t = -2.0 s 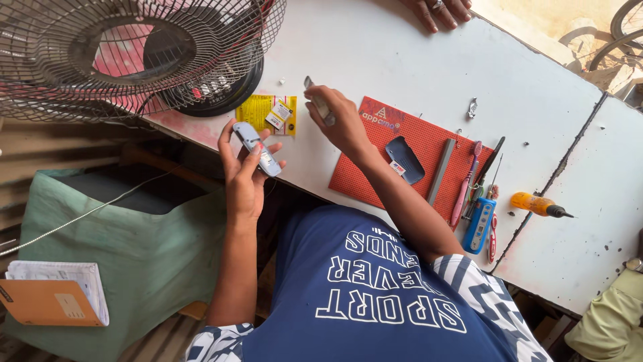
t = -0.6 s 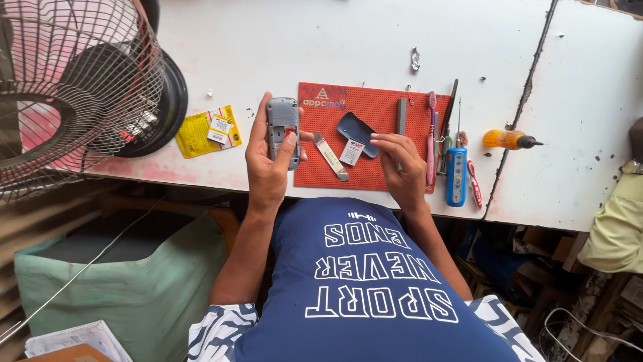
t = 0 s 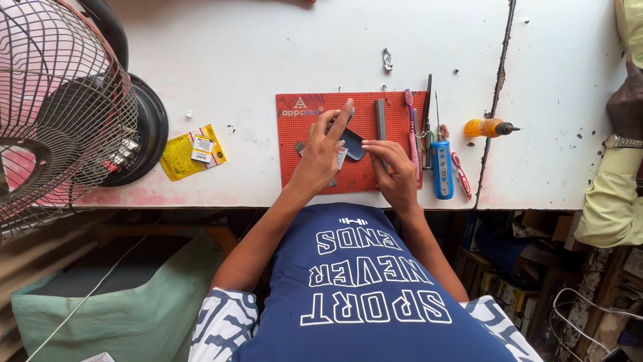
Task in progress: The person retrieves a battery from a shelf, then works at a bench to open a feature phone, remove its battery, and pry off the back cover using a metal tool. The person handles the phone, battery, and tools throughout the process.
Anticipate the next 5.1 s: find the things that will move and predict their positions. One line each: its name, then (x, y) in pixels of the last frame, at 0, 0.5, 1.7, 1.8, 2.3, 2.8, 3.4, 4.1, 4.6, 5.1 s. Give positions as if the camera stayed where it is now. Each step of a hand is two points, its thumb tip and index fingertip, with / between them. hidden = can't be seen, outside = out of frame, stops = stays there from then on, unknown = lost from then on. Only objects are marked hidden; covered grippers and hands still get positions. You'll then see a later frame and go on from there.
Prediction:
grey and black feature phone: (337, 123) (300, 124) (284, 137) (286, 137) (297, 137) (289, 133) (280, 131) (304, 133) (309, 138) (310, 139)
flat metal pry tool: (301, 149) (301, 149) (301, 149) (301, 149) (301, 149) (317, 167) (338, 156) (406, 153) (383, 144) (371, 176)
white-labelled phone battery: (341, 157) (335, 157) (348, 139) (346, 140) (341, 140) stops
small red SIM card: (309, 139) (339, 136) hidden hidden hidden hidden hidden hidden hidden hidden
left hand: (338, 144)/(349, 102) (312, 128)/(296, 97) (271, 128)/(282, 109) (267, 127)/(283, 109) (275, 130)/(290, 109) (280, 128)/(263, 96) (293, 136)/(249, 98) (320, 142)/(295, 115) (317, 147)/(301, 124) (317, 147)/(303, 123)
right hand: (370, 154)/(365, 145) (340, 165)/(346, 141) (356, 144)/(357, 138) (355, 147)/(355, 139) (338, 163)/(337, 154) (325, 180)/(319, 159) (350, 161)/(346, 148) (369, 163)/(375, 145) (348, 143)/(357, 127) (340, 148)/(344, 140)

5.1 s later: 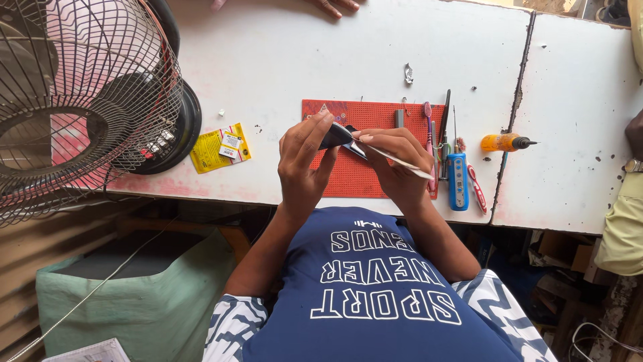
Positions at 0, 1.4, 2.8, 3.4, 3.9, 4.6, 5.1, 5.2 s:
grey and black feature phone: (334, 136) (341, 135) (343, 156) (349, 180) (339, 165) (334, 183) (334, 193) (335, 192)
flat metal pry tool: (395, 160) (403, 135) (405, 141) (410, 162) (395, 163) (374, 171) (371, 168) (370, 167)
left hand: (339, 145)/(329, 119) (339, 144)/(336, 120) (346, 165)/(343, 133) (354, 192)/(351, 156) (349, 170)/(332, 142) (348, 185)/(336, 155) (327, 178)/(329, 165) (331, 180)/(330, 166)
right hand: (362, 146)/(366, 138) (366, 140)/(373, 127) (369, 150)/(375, 139) (380, 172)/(385, 160) (360, 170)/(369, 157) (347, 177)/(351, 166) stops

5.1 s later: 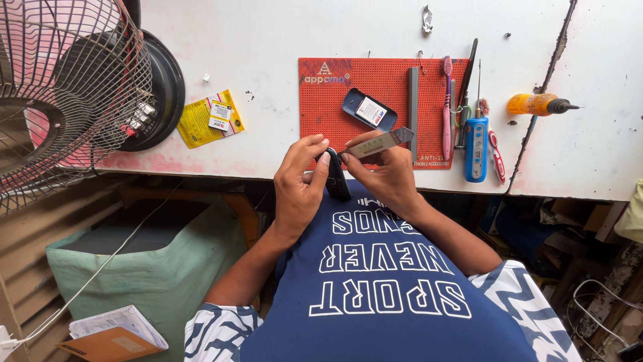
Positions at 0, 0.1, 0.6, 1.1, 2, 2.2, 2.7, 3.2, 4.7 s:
flat metal pry tool: (377, 144) (376, 143) (385, 144) (379, 151) (379, 160) (375, 163) (377, 164) (372, 175) (382, 173)
left hand: (326, 157)/(329, 141) (330, 160)/(330, 143) (334, 161)/(333, 142) (337, 163)/(336, 145) (343, 162)/(332, 148) (342, 163)/(333, 148) stops
right hand: (344, 157)/(349, 145) (346, 156)/(352, 143) (350, 156)/(356, 143) (349, 159)/(348, 147) (352, 174)/(355, 166) (351, 177)/(351, 167) (349, 178)/(354, 171) (351, 186)/(349, 177) (353, 188)/(359, 180)

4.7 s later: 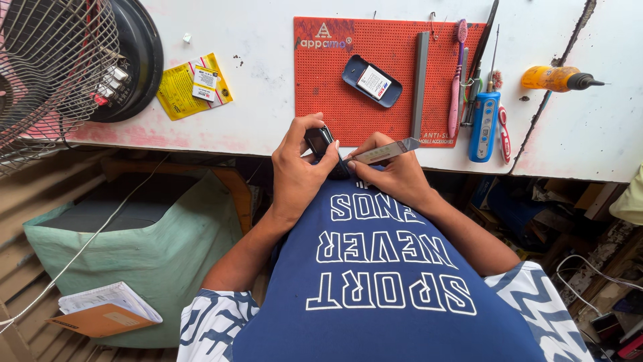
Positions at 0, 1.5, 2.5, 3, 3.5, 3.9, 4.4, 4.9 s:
grey and black feature phone: (325, 150) (318, 150) (308, 122) (330, 90) (326, 87) (316, 83) (324, 81) (319, 74)
flat metal pry tool: (384, 152) (379, 155) (394, 154) (422, 145) (420, 154) (393, 160) (401, 162) (411, 140)
left hand: (338, 143)/(322, 124) (335, 153)/(309, 117) (320, 131)/(280, 86) (350, 105)/(291, 45) (355, 106)/(285, 40) (354, 103)/(278, 36) (360, 105)/(280, 34) (351, 97)/(270, 23)
right hand: (352, 168)/(359, 159) (353, 174)/(356, 166) (357, 157)/(359, 145) (376, 128)/(388, 121) (376, 124)/(386, 118) (362, 131)/(366, 120) (373, 127)/(373, 123) (365, 115)/(376, 110)

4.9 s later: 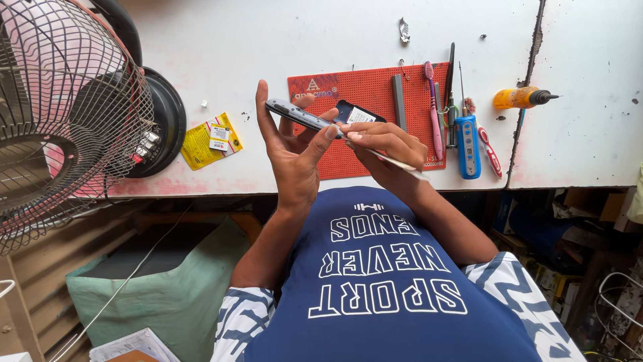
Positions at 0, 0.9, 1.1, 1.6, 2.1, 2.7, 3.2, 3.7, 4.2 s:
grey and black feature phone: (304, 118) (306, 115) (305, 113) (299, 113) (310, 112) (307, 114) (302, 120) (299, 118) (318, 109)
flat metal pry tool: (388, 160) (388, 141) (386, 150) (376, 169) (400, 149) (386, 169) (400, 134) (388, 126) (419, 122)
left hand: (332, 131)/(263, 85) (328, 129)/(266, 82) (327, 125)/(267, 80) (327, 126)/(262, 83) (320, 120)/(277, 78) (319, 121)/(276, 81) (304, 108)/(275, 76) (299, 104)/(267, 82) (322, 104)/(274, 68)
right hand: (347, 145)/(353, 139) (350, 139)/(358, 131) (350, 138)/(358, 132) (343, 145)/(342, 137) (353, 137)/(361, 131) (348, 146)/(348, 139) (356, 140)/(361, 128) (347, 137)/(349, 129) (368, 117)/(376, 108)

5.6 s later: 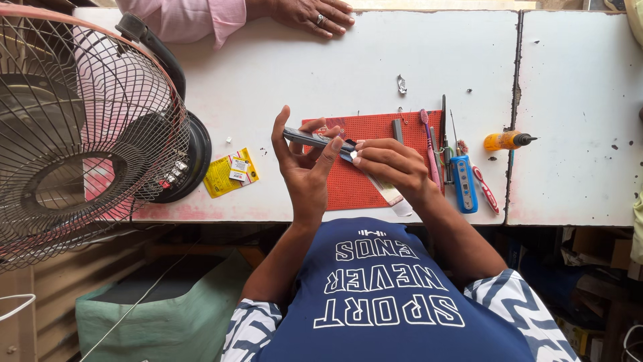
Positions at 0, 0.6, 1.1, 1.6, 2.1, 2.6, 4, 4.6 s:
grey and black feature phone: (318, 141) (320, 141) (322, 142) (327, 146) (326, 145) (324, 154) (342, 150) (347, 164)
flat metal pry tool: (386, 188) (406, 171) (400, 155) (393, 165) (428, 161) (375, 161) (388, 161) (394, 152)
left hand: (336, 144)/(289, 110) (350, 155)/(286, 110) (333, 147)/(286, 109) (339, 151)/(299, 112) (336, 152)/(301, 109) (328, 165)/(303, 116) (338, 163)/(333, 137) (338, 165)/(341, 147)
right hand: (356, 167)/(355, 159) (363, 162)/(367, 154) (359, 156)/(362, 144) (355, 157)/(357, 148) (376, 156)/(378, 147) (349, 160)/(346, 147) (365, 158)/(364, 147) (368, 152)/(365, 136)

